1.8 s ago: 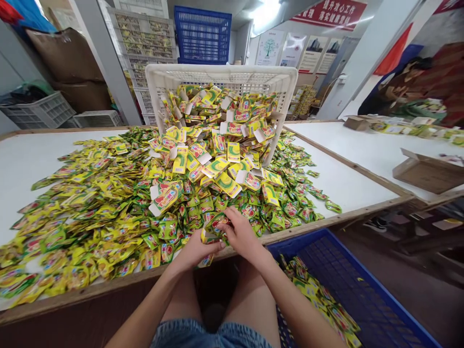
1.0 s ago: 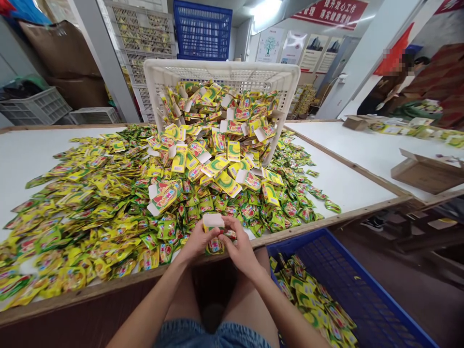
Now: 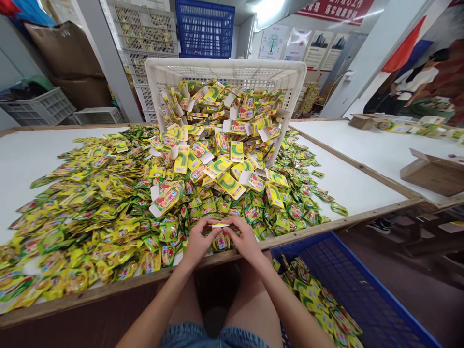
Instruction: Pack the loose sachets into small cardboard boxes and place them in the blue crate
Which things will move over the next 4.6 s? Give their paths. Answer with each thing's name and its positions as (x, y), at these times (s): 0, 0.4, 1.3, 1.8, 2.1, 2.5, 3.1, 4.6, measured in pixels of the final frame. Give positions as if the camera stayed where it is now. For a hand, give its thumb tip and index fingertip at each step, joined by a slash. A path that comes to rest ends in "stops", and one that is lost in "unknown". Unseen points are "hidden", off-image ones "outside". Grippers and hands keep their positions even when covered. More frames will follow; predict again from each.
small yellow cardboard box: (166, 201) (166, 201) (166, 197) (178, 223) (192, 236) (198, 236) (209, 235) (218, 233)
bunch of yellow-green sachets: hidden hidden hidden (222, 236) (222, 228) (214, 226) (218, 226) (235, 214)
left hand: (219, 228)/(220, 224) (220, 225)/(221, 224) (169, 207)/(157, 194) (176, 217)/(176, 215) (189, 222)/(188, 221) unknown
right hand: (227, 226)/(222, 224) (225, 222)/(222, 224) (307, 247)/(304, 241) (225, 237)/(223, 232) (219, 236)/(220, 229) (220, 229)/(219, 227) (219, 227)/(217, 223) (239, 217)/(236, 208)

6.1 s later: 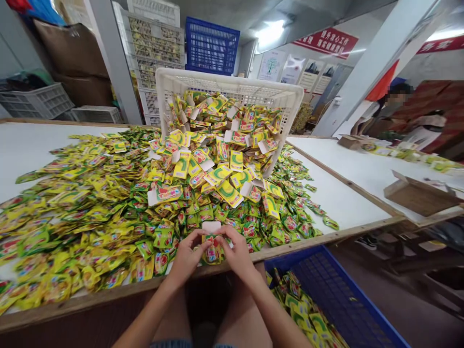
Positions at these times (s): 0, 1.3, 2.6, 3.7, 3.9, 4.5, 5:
small yellow cardboard box: (166, 194) (166, 194) (162, 229) (200, 247) (204, 250) (203, 245) (211, 241)
bunch of yellow-green sachets: hidden hidden (186, 254) (218, 239) (219, 239) (228, 229) (211, 230)
left hand: (210, 241)/(210, 237) (204, 241)/(206, 235) (156, 231)/(137, 214) (200, 239)/(199, 229) (205, 242)/(205, 230) (209, 241)/(208, 231) (223, 246)/(223, 242)
right hand: (219, 237)/(214, 237) (212, 241)/(208, 234) (188, 257)/(195, 241) (214, 242)/(214, 232) (215, 240)/(214, 231) (229, 230)/(225, 225) (226, 236)/(217, 229)

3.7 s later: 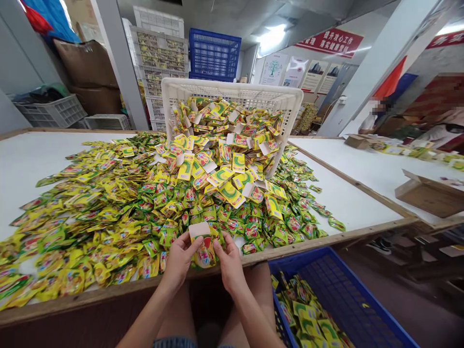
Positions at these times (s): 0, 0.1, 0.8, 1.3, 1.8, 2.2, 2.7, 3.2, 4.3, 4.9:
small yellow cardboard box: (203, 246) (207, 250) (205, 245) (212, 242) (208, 244) (206, 242) (205, 242) (207, 241) (204, 247) (204, 247)
bunch of yellow-green sachets: (220, 239) (221, 239) (230, 229) (214, 229) (208, 236) (207, 233) (206, 234) hidden hidden hidden
left hand: (203, 238)/(202, 229) (208, 241)/(208, 230) (212, 240)/(211, 231) (225, 245)/(225, 242) (223, 245)/(222, 237) (219, 243)/(218, 235) (218, 241)/(217, 233) (216, 241)/(210, 230) (201, 241)/(205, 238) (201, 244)/(205, 240)
right hand: (216, 241)/(217, 232) (218, 239)/(216, 231) (231, 230)/(227, 225) (228, 235)/(219, 229) (218, 239)/(210, 233) (216, 229)/(210, 230) (212, 229)/(210, 225) (212, 239)/(209, 240) (209, 239)/(204, 236) (209, 241)/(203, 238)

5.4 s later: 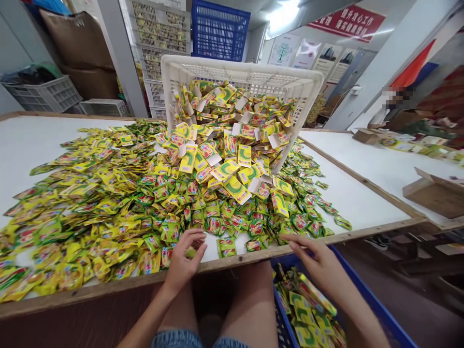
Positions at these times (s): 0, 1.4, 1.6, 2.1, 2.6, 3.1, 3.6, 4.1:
small yellow cardboard box: hidden (151, 251) (147, 254) (178, 286) (198, 263) (214, 238) stops
bunch of yellow-green sachets: hidden (177, 231) (184, 230) (213, 232) (225, 234) (217, 227) (213, 232) hidden
left hand: (203, 245)/(206, 239) (167, 237)/(167, 237) (158, 240)/(159, 240) (193, 271)/(193, 259) (206, 253)/(205, 241) (230, 245)/(227, 235) (227, 241)/(224, 236) (219, 241)/(211, 224)
right hand: (287, 242)/(279, 237) (179, 236)/(176, 225) (179, 236)/(183, 222) (210, 228)/(209, 224) (224, 235)/(225, 225) (229, 228)/(218, 226) (214, 227)/(214, 225) (220, 236)/(218, 228)

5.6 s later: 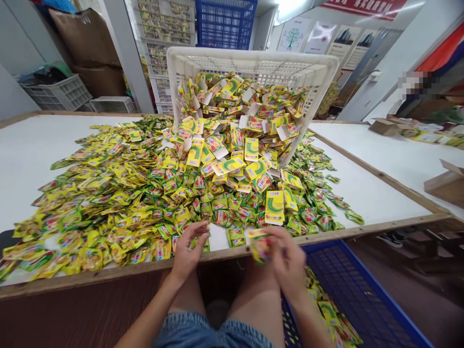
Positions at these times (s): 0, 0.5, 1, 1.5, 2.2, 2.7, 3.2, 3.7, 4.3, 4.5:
small yellow cardboard box: (275, 207) (275, 203) (189, 265) (167, 274) (177, 257) (206, 251) (215, 252) (216, 250) (225, 238) (225, 235)
bunch of yellow-green sachets: hidden hidden hidden hidden (253, 223) (240, 232) (237, 234) (237, 235) (234, 214) (228, 215)
left hand: (207, 236)/(209, 225) (207, 242)/(211, 234) (204, 268)/(203, 260) (182, 267)/(182, 258) (189, 248)/(191, 239) (219, 242)/(217, 236) (227, 238)/(225, 238) (227, 238)/(226, 235) (241, 237)/(236, 235) (240, 233)/(236, 230)
right hand: (272, 240)/(264, 233) (277, 231)/(267, 219) (206, 228)/(199, 226) (179, 218)/(178, 209) (256, 225)/(260, 216) (244, 225)/(240, 221) (236, 240)/(236, 231) (239, 241)/(237, 232) (239, 215)/(236, 213) (236, 214)/(231, 214)

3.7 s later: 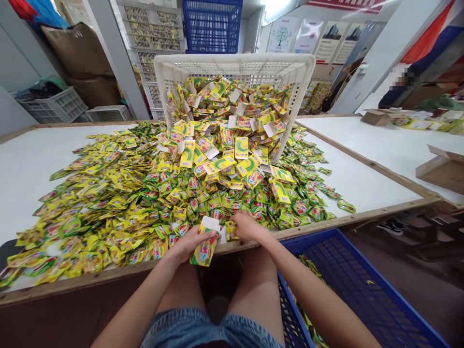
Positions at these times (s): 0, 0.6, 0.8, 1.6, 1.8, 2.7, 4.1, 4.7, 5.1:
small yellow cardboard box: (206, 243) (214, 231) (214, 229) (213, 224) (215, 224) (210, 230) hidden hidden hidden
small yellow cardboard box: (223, 162) (223, 162) (223, 162) (223, 162) (223, 162) (223, 162) (225, 162) (188, 245) (160, 249)
bunch of yellow-green sachets: (231, 230) (223, 209) (218, 211) hidden hidden hidden hidden hidden hidden
left hand: (217, 232)/(218, 230) (230, 230)/(226, 229) (230, 226)/(226, 224) (222, 221)/(219, 212) (215, 222)/(207, 213) (208, 222)/(210, 219) (222, 168)/(218, 158) (192, 248)/(195, 233) (170, 245)/(171, 238)
right hand: (233, 235)/(231, 227) (227, 209)/(225, 207) (225, 209)/(220, 209) (218, 217)/(214, 219) (223, 219)/(223, 214) (214, 219)/(212, 220) (304, 251)/(305, 252) (202, 248)/(200, 243) (178, 211)/(181, 205)

